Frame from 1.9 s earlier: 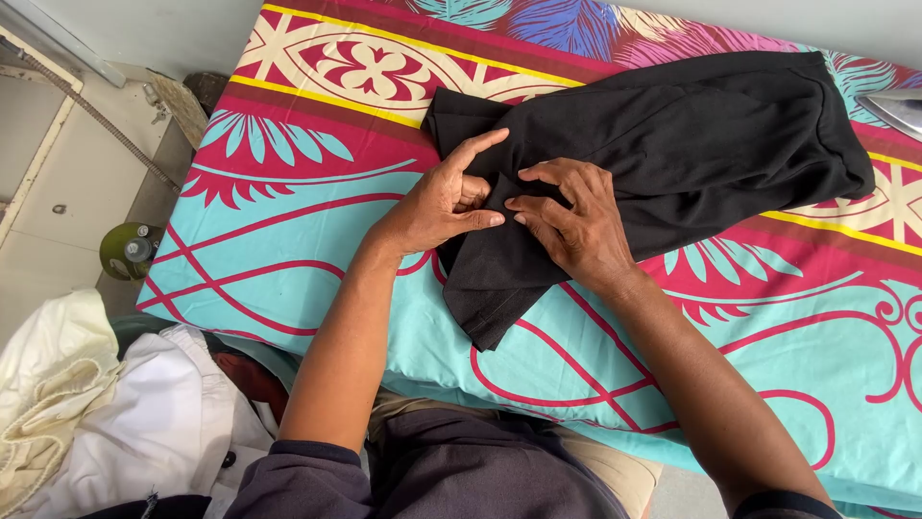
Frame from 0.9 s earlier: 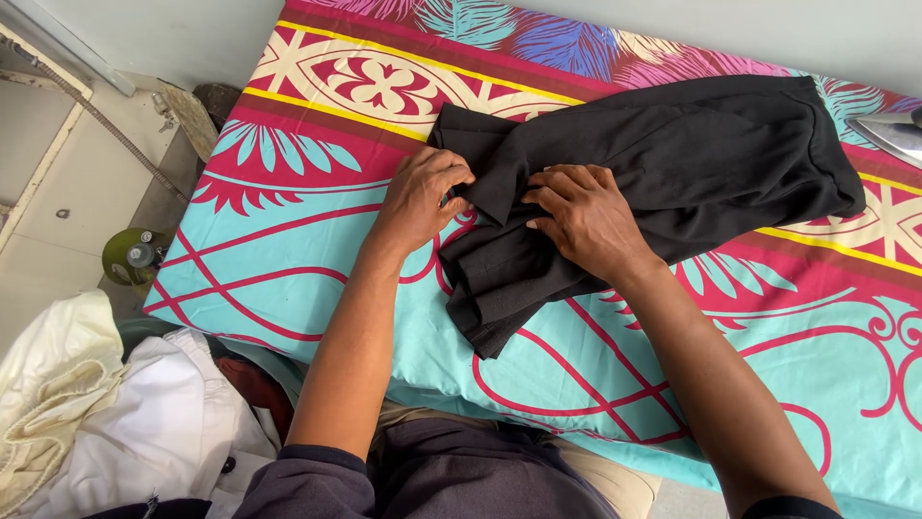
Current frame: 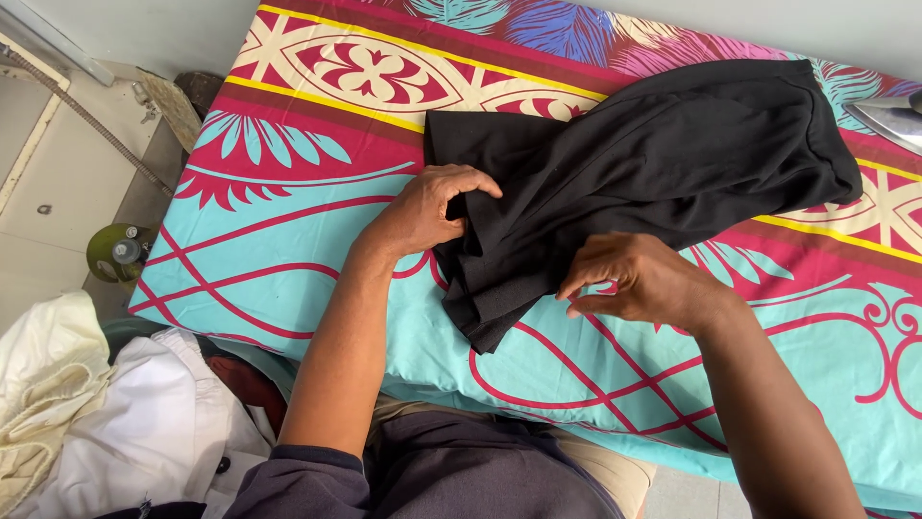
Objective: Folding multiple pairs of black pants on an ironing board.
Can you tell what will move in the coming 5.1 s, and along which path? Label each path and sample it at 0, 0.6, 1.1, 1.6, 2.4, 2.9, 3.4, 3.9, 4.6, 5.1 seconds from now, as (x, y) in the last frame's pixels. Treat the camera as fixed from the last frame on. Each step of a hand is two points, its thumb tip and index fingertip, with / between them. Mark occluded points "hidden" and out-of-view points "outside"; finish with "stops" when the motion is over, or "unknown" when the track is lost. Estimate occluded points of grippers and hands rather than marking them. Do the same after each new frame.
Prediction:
black pants: (641, 170) (643, 171) (640, 171) (641, 170) (630, 150) (611, 147) (609, 151) (611, 159) (613, 178) (624, 218)
left hand: (482, 219)/(497, 197) (509, 227)/(487, 232) (512, 264)/(504, 245) (442, 177)/(451, 144) (393, 37)/(403, 19) (467, 186)/(445, 159) (454, 162)/(428, 146) (498, 276)/(478, 263) (441, 230)/(447, 206) (398, 254)/(427, 241)
right hand: (565, 311)/(558, 303) (558, 434)/(552, 432) (547, 452)/(527, 417) (529, 236)/(525, 224) (523, 183)/(519, 186) (556, 297)/(539, 249) (567, 313)/(552, 212) (793, 145)/(818, 135) (746, 275)/(783, 170) (801, 306)/(798, 246)

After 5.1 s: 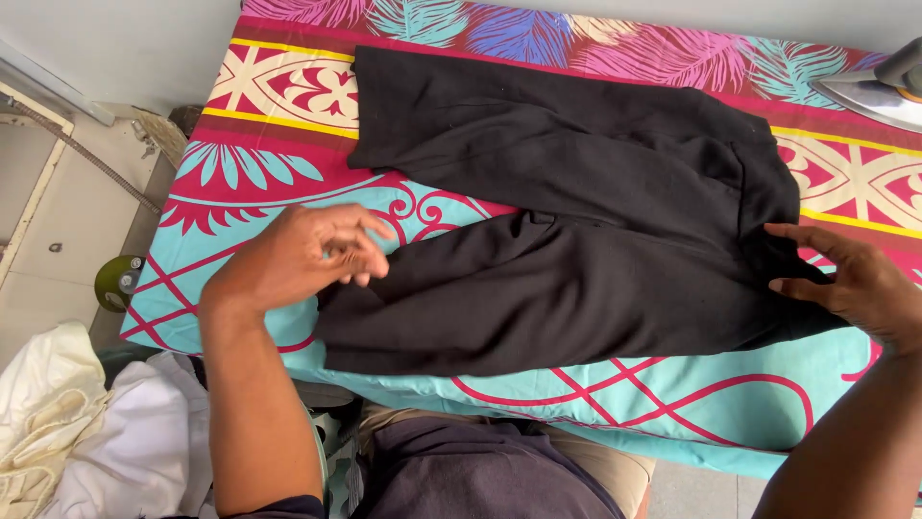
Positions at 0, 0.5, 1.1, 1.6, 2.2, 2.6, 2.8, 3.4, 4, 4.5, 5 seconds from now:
black pants: (583, 213) (574, 217) (568, 206) (565, 210) (563, 200) (566, 191) (565, 197) (568, 195) (557, 184) stops
left hand: (361, 265)/(389, 249) (396, 104)/(385, 82) outside (383, 64)/(360, 59) outside (391, 102)/outside (381, 114)/outside (391, 113)/(362, 98) (321, 21)/(324, 40) (322, 51)/(328, 60) (374, 153)/(360, 147)
right hand: (775, 287)/(768, 228) (720, 117)/(765, 84) (762, 46)/(768, 36) (722, 103)/(738, 72) (743, 55)/(750, 47) (737, 77)/(746, 44) (736, 73)/(734, 57) (739, 74)/(747, 57) (737, 76)/(748, 51) (734, 76)/(746, 51) (711, 87)/(716, 44)

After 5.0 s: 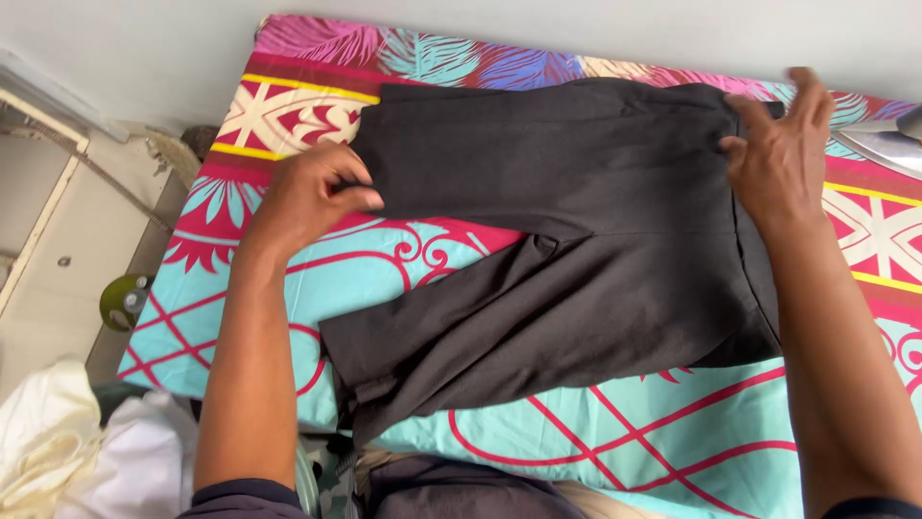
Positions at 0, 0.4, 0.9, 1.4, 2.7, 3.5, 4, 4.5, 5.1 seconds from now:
black pants: (569, 231) (572, 238) (562, 230) (549, 237) (564, 274) (546, 255) (547, 266) stops
left hand: (380, 199)/(366, 193) (335, 354)/(355, 332) (341, 318)/(345, 314) (358, 297)/(305, 249) (412, 298)/(402, 287) (364, 45)/(357, 58) (398, 98)/(379, 64) (384, 59)/(365, 25) (383, 61)/(373, 60)
right hand: (726, 137)/(732, 96) (490, 308)/(485, 302) (485, 244)/(485, 243) (498, 256)/(495, 237) (768, 333)/(785, 295) (818, 123)/(825, 142) (771, 176)/(772, 162) (782, 138)/(782, 142) (784, 141)/(785, 144)

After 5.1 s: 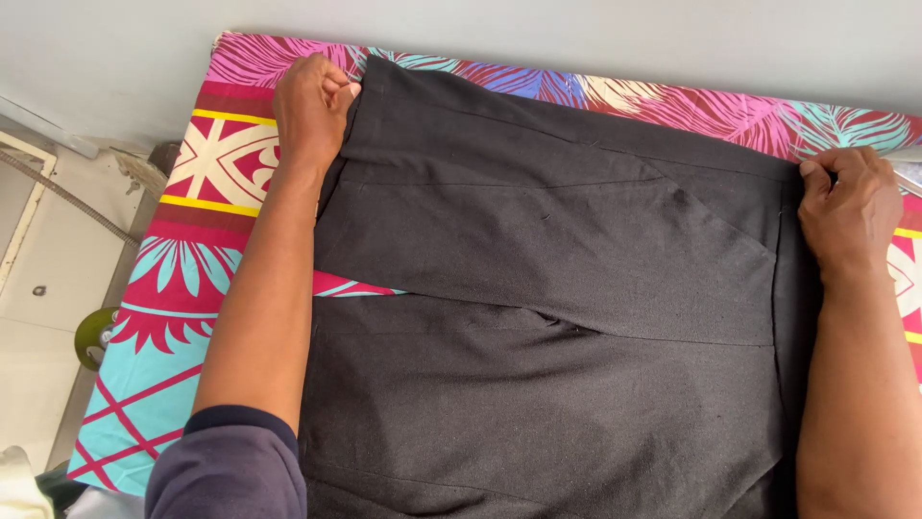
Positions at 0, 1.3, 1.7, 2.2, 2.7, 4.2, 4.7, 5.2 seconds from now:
black pants: (555, 310) (525, 290) (524, 288) (545, 299) (528, 310) (572, 356) (564, 327) (573, 316)
left hand: (354, 85)/(342, 87) (348, 223)/(332, 137) (335, 255)/(326, 144) (389, 278)/(394, 185) (359, 342)/(338, 308) (459, 462)/(449, 342) (533, 397)/(527, 325) (436, 294)/(432, 268)
right hand: (814, 163)/(814, 166) (396, 46)/(406, 48) (403, 42)/(417, 54) (629, 157)/(643, 121) (539, 343)/(531, 296) (672, 476)/(689, 407) (526, 288)/(529, 271) (531, 299)/(535, 288)

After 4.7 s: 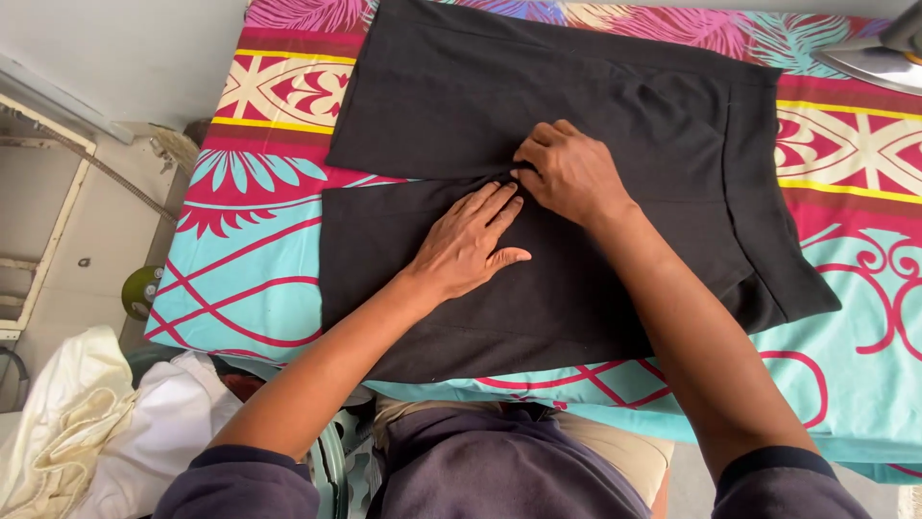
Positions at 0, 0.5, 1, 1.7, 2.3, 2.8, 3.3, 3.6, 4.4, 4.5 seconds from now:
left hand: (530, 255)/(522, 199) (445, 186)/(441, 165) (425, 177)/(400, 176) (368, 162)/(366, 157) (339, 199)/(323, 167) (343, 179)/(332, 150) (342, 157)/(337, 161) (359, 185)/(347, 180) (428, 205)/(415, 150) (429, 202)/(419, 149)
right hand: (521, 176)/(524, 161) (525, 180)/(528, 167) (519, 178)/(530, 171) (511, 166)/(520, 157) (492, 171)/(501, 180) (492, 171)/(505, 177) (495, 175)/(505, 172) (496, 181)/(507, 175) (697, 122)/(701, 92) (712, 120)/(717, 89)

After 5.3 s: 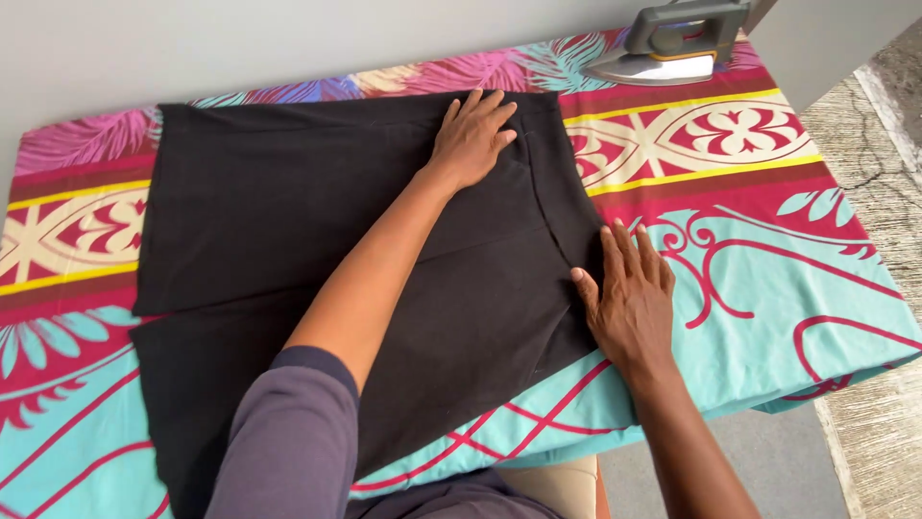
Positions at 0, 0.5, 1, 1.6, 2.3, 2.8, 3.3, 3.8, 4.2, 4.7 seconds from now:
left hand: (511, 131)/(513, 104) (549, 91)/(535, 95) (494, 100)/(488, 110) (508, 131)/(501, 112) (503, 131)/(507, 106) (413, 138)/(406, 107) (222, 261)/(213, 221) (227, 268)/(219, 221) stops
right hand: (577, 271)/(606, 231) (606, 269)/(621, 267) (544, 148)/(538, 129) (538, 118)/(540, 115) (516, 142)/(506, 114) (537, 281)/(526, 231) (550, 298)/(544, 247) (529, 368)/(530, 367) (546, 383)/(550, 385) (526, 446)/(531, 444)

